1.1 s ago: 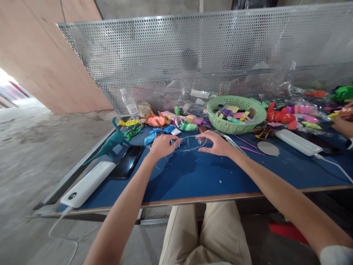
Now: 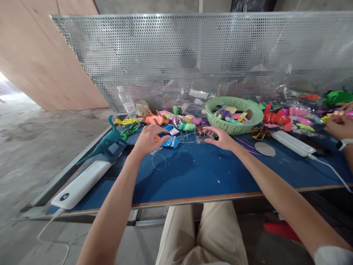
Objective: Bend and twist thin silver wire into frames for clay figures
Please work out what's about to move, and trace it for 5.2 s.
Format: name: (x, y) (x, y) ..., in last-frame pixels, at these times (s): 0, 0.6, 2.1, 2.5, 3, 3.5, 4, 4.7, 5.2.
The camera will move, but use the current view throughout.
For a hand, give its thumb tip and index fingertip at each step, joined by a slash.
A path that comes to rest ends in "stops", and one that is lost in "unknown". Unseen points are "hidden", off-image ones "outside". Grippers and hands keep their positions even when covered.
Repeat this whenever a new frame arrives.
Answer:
silver wire frame: (189, 137) (189, 136) (192, 130) (193, 134) (192, 135) stops
left hand: (170, 137)/(170, 133) (172, 139)/(173, 140) (173, 133)/(173, 133) (182, 136)/(182, 130) (181, 137)/(179, 134) (180, 138)/(179, 137) (180, 135)/(175, 141) (179, 138)/(179, 138) (184, 142)/(182, 140)
right hand: (206, 140)/(202, 128) (206, 140)/(203, 140) (210, 129)/(208, 130) (205, 134)/(203, 135) (204, 137)/(204, 138) (205, 138)/(204, 139) stops

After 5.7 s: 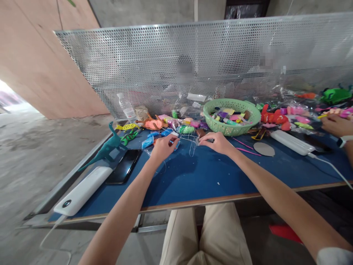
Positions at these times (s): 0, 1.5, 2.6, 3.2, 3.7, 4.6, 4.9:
left hand: (178, 140)/(177, 141) (180, 139)/(181, 136) (174, 141)/(179, 136) (161, 135)/(163, 134) (180, 152)/(181, 142) (179, 150)/(181, 145) (179, 150)/(181, 145)
right hand: (201, 143)/(199, 144) (202, 143)/(200, 145) (202, 141)/(197, 141) (206, 139)/(201, 138) (207, 141)/(200, 142) (209, 138)/(203, 139) (208, 139)/(203, 140)

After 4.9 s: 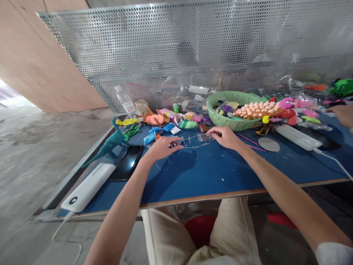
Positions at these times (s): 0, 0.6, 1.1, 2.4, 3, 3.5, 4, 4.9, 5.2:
spiky brown clay dinosaur with pink head: (259, 110) (259, 110) (259, 110) hidden (245, 110) (259, 94) (211, 120) (184, 127) (183, 126)
left hand: (183, 147)/(184, 141) (183, 147)/(184, 141) (183, 147)/(184, 141) (183, 147)/(184, 141) (182, 148)/(184, 141) (180, 142)/(179, 138) (181, 142)/(183, 146) (187, 143)/(189, 144) (185, 137)/(184, 130)

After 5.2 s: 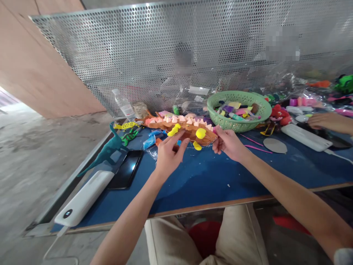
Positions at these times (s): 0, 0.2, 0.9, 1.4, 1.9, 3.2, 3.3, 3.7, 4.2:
spiky brown clay dinosaur with pink head: (185, 129) (186, 131) (179, 128) (153, 122) (144, 120) (173, 127) (173, 126) (159, 123) (159, 121)
left hand: (187, 141)/(186, 133) (182, 136)/(183, 136) (180, 133)/(175, 131) (157, 127)/(156, 123) (151, 126)/(151, 125) (172, 139)/(169, 139) (172, 139)/(168, 140) (163, 131)/(159, 129) (157, 128)/(156, 137)
right hand: (214, 127)/(214, 142) (216, 129)/(211, 145) (225, 152)/(197, 140) (216, 142)/(205, 143) (210, 149)/(204, 152) (210, 146)/(209, 145) (211, 145)/(210, 145) (213, 142)/(211, 140) (213, 140)/(211, 140)

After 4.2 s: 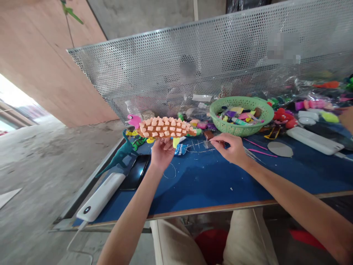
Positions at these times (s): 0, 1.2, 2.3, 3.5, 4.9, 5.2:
spiky brown clay dinosaur with pink head: (164, 128) hidden (199, 135) (247, 86) stops
right hand: (214, 143)/(212, 144) (210, 147)/(203, 134) (201, 156)/(203, 127) (247, 112)/(241, 110) (221, 141)/(213, 134) (221, 139)/(216, 124)

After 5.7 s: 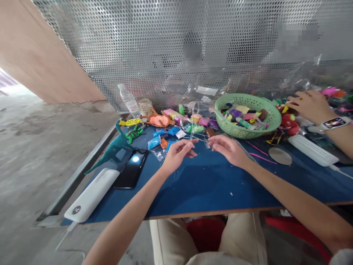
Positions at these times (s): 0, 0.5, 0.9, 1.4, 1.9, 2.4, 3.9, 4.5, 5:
silver wire frame: (199, 134) (207, 134) (209, 135) (206, 140) (205, 139) (203, 141) (208, 159) (206, 152) (206, 151)
left hand: (193, 144)/(194, 149) (199, 150)/(199, 151) (200, 152)/(193, 145) (204, 158)/(204, 148) (200, 157)/(205, 154) (191, 154)/(197, 153) (199, 178)/(202, 170) (204, 167)/(202, 166) (205, 169)/(205, 166)
right hand: (215, 145)/(210, 140) (210, 150)/(205, 154) (213, 149)/(208, 152) (213, 153)/(208, 155) (212, 153)/(208, 155) (217, 151)/(215, 151) (221, 179)/(213, 170) (214, 168)/(212, 168) (215, 168)/(210, 164)

